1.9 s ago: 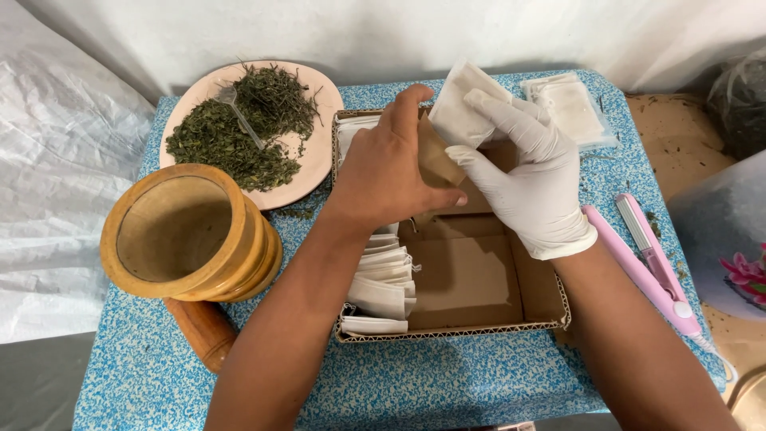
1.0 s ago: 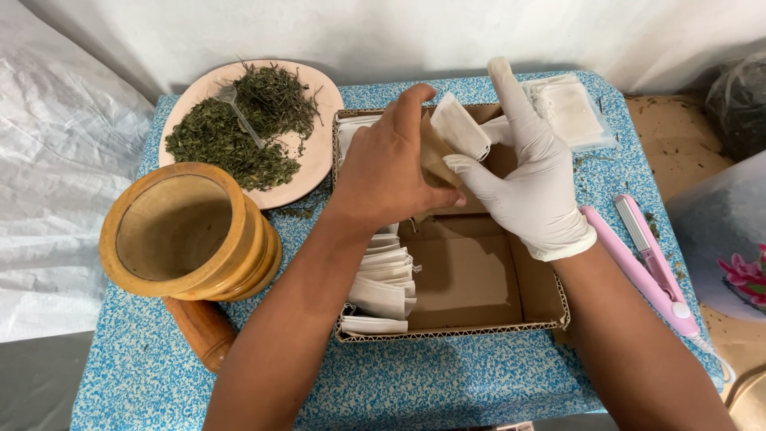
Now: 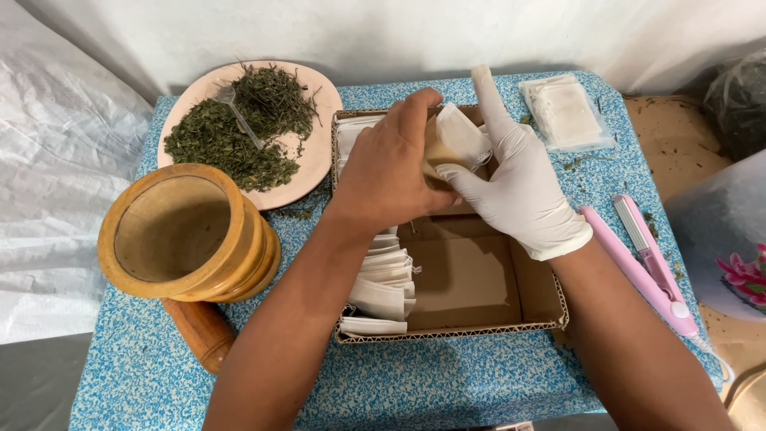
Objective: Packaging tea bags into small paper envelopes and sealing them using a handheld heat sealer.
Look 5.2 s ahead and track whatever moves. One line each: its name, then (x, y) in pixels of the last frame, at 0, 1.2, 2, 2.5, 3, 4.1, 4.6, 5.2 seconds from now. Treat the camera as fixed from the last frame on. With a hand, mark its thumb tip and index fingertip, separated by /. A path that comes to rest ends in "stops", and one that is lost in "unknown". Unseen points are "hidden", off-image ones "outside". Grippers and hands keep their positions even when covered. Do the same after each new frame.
white tea bag: (462, 133) (468, 128) (474, 130) (484, 126) (474, 121) hidden hidden hidden
left hand: (456, 202)/(437, 101) (441, 200)/(430, 124) (447, 195)/(430, 129) (444, 203)/(436, 121) (448, 196)/(432, 112) (454, 201)/(429, 135) (450, 199)/(430, 135) (454, 198)/(435, 133)
right hand: (446, 167)/(482, 65) (456, 155)/(499, 63) (460, 153)/(518, 56) (465, 151)/(513, 59) (453, 156)/(520, 56) (459, 143)/(501, 61) (460, 155)/(470, 86) (456, 155)/(468, 86)

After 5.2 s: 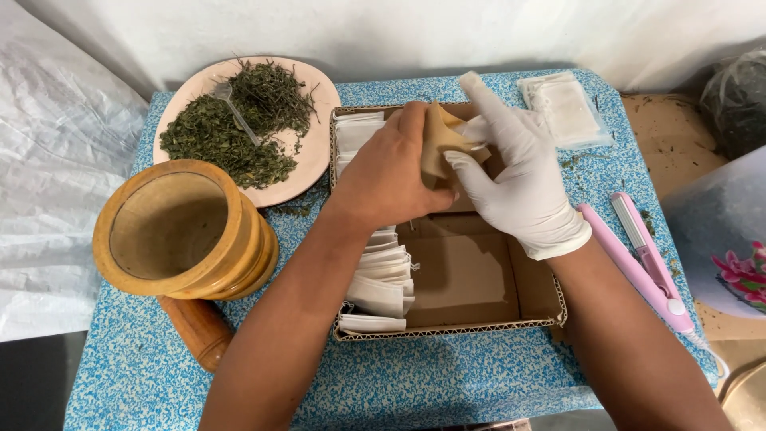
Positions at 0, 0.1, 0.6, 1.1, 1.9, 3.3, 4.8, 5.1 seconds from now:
brown paper envelope: (443, 145) (445, 142) (452, 160) (444, 146) (447, 150) (450, 152) (444, 169) (445, 162)
left hand: (454, 195)/(435, 130) (456, 193)/(432, 118) (454, 215)/(443, 130) (461, 202)/(426, 111) (462, 195)/(428, 119) (445, 152)/(435, 110) (435, 161)/(426, 159) (445, 161)/(434, 137)
right hand: (457, 152)/(469, 82) (469, 145)/(494, 69) (476, 121)/(503, 69) (484, 133)/(505, 72) (469, 144)/(501, 79) (483, 129)/(509, 69) (455, 160)/(458, 150) (466, 148)/(465, 150)

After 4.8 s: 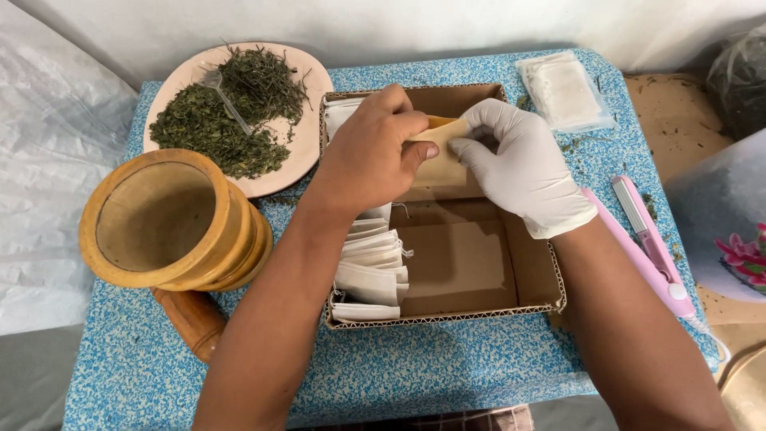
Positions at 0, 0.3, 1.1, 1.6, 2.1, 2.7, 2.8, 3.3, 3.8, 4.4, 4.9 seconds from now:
brown paper envelope: (439, 156) (439, 148) (442, 159) (441, 158) (438, 159) (430, 148) (427, 148) (418, 144) (439, 168) (434, 179) (460, 178)
left hand: (429, 147)/(420, 145) (439, 147)/(427, 122) (429, 160)/(425, 143) (436, 160)/(411, 139) (432, 155)/(421, 134) (424, 152)/(414, 104) (417, 148)/(402, 106) (423, 178)/(394, 133) (423, 160)/(405, 131) (421, 163)/(405, 156) (445, 137)/(442, 141)
right hand: (450, 146)/(453, 136) (461, 134)/(460, 136) (455, 143)/(451, 138) (462, 139)/(458, 149) (456, 139)/(451, 136) (452, 135)/(452, 132) (451, 136)/(451, 132) (442, 133)/(442, 130) (471, 161)/(462, 142) (461, 169)/(452, 150) (494, 180)/(484, 134)

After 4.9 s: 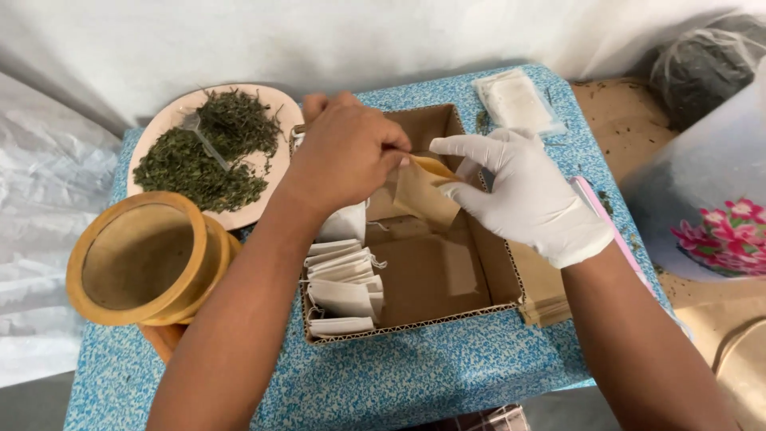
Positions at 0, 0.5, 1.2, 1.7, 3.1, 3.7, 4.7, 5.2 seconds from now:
brown paper envelope: (425, 192) (446, 208) (440, 238) (440, 238) (440, 238) (440, 238) (457, 212) (389, 164)
pink handheld heat sealer: (604, 221) (604, 221) (604, 221) (628, 233) (672, 219) (616, 199) (518, 149) (431, 119)
left hand: (402, 156)/(401, 160) (459, 147)/(468, 138) (631, 227)/(565, 181) (665, 298)/(603, 212) (609, 224)/(652, 181) (561, 193)/(599, 149) (454, 203)/(433, 183) (373, 154)/(344, 163)
right hand: (450, 191)/(435, 150) (467, 185)/(464, 168) (584, 225)/(601, 176) (597, 259)/(630, 214) (626, 255)/(671, 208) (588, 241)/(628, 183) (508, 180)/(510, 132) (440, 154)/(421, 98)

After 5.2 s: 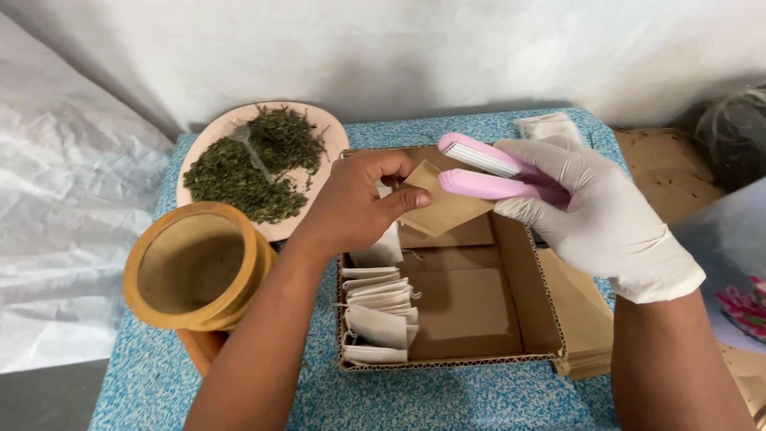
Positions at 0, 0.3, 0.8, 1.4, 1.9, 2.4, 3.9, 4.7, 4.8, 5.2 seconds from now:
brown paper envelope: (440, 201) (434, 203) (436, 203) (437, 206) (443, 207) (442, 207) (428, 218) (428, 227) (427, 229) (430, 215)
pink handheld heat sealer: (503, 172) (476, 166) (495, 160) (470, 173) (477, 172) (476, 174) (456, 186) (455, 195) (452, 195) (461, 179)
left hand: (430, 192)/(402, 199) (414, 196)/(398, 200) (415, 199)/(385, 208) (425, 197)/(406, 202) (435, 197)/(419, 199) (435, 195)/(416, 199) (432, 193)/(420, 181) (431, 198)/(415, 190) (431, 198)/(415, 189) (437, 205)/(410, 180)
right hand: (501, 202)/(486, 147) (484, 195)/(470, 141) (519, 191)/(485, 137) (475, 182)/(459, 168) (488, 185)/(467, 163) (488, 187)/(464, 165) (444, 191)/(466, 175) (445, 198)/(472, 193) (444, 197)/(471, 195) (452, 181)/(481, 183)

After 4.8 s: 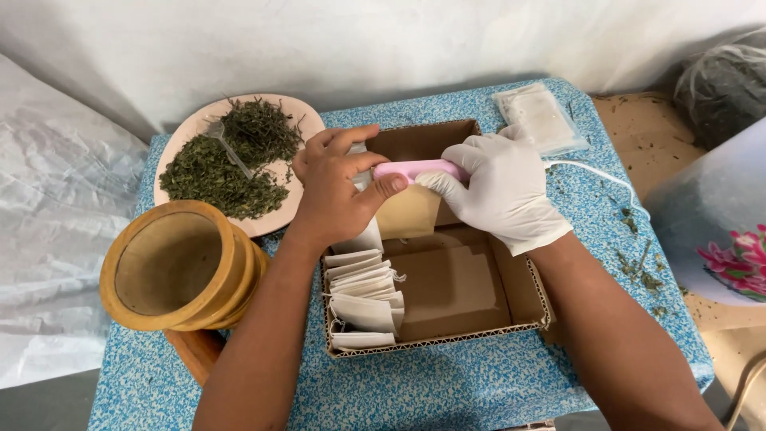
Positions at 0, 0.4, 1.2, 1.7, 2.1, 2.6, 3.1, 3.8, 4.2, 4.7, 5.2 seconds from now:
brown paper envelope: (408, 210) (410, 195) stops
pink handheld heat sealer: (426, 171) (434, 154) (430, 161) (429, 159) (430, 154) (429, 157) stops
left hand: (407, 177)/(392, 170) (413, 184)/(386, 160) (408, 190)/(385, 183) (409, 190)/(386, 179) (402, 189)/(379, 182) (403, 191)/(377, 185) (407, 190)/(381, 183) (404, 190)/(383, 181) (401, 180)/(381, 180) (411, 182)/(385, 158) (408, 178)/(383, 160)
right hand: (421, 175)/(448, 171) (426, 158)/(457, 158) (420, 165)/(444, 168) (424, 157)/(448, 168) (427, 154)/(453, 167) stops

